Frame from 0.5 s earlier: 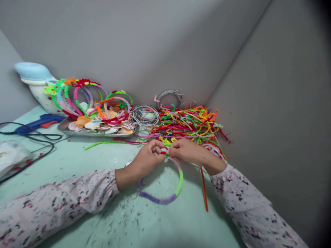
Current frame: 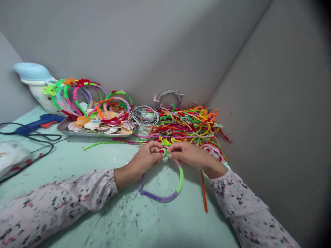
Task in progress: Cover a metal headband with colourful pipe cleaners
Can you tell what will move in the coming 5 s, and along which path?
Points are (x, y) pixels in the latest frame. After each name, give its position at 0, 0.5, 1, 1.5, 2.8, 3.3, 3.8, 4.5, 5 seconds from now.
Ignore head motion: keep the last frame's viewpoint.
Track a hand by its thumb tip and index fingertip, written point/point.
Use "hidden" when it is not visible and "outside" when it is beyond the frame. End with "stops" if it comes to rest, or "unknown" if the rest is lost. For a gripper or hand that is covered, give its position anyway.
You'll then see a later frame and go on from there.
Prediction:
purple, green and pink pipe-cleaner headband: (162, 178) (161, 179) (161, 177) (162, 178) (163, 172) (163, 170) (162, 171) (162, 170) (162, 167)
left hand: (166, 155)/(163, 148) (169, 157)/(165, 151) (167, 157)/(165, 148) (169, 158)/(166, 149) (164, 144)/(163, 149) (163, 153)/(162, 155) (163, 153)/(162, 156) (163, 147)/(161, 151) (166, 150)/(163, 152)
right hand: (169, 156)/(170, 159) (167, 152)/(167, 154) (168, 152)/(172, 157) (165, 152)/(169, 156) (171, 150)/(169, 150) (168, 153)/(168, 155) (169, 153)/(168, 154) (166, 152)/(165, 153) (167, 145)/(167, 149)

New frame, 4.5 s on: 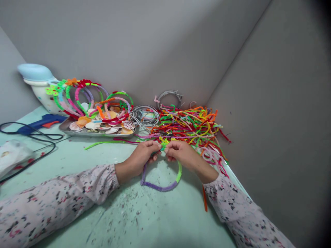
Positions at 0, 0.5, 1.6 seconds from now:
purple, green and pink pipe-cleaner headband: (162, 169) (162, 166) (169, 152)
left hand: (162, 147)/(161, 150) (166, 150)/(163, 152) (155, 140)/(162, 146)
right hand: (166, 152)/(165, 153) (166, 145)/(167, 149) (179, 137)/(176, 140)

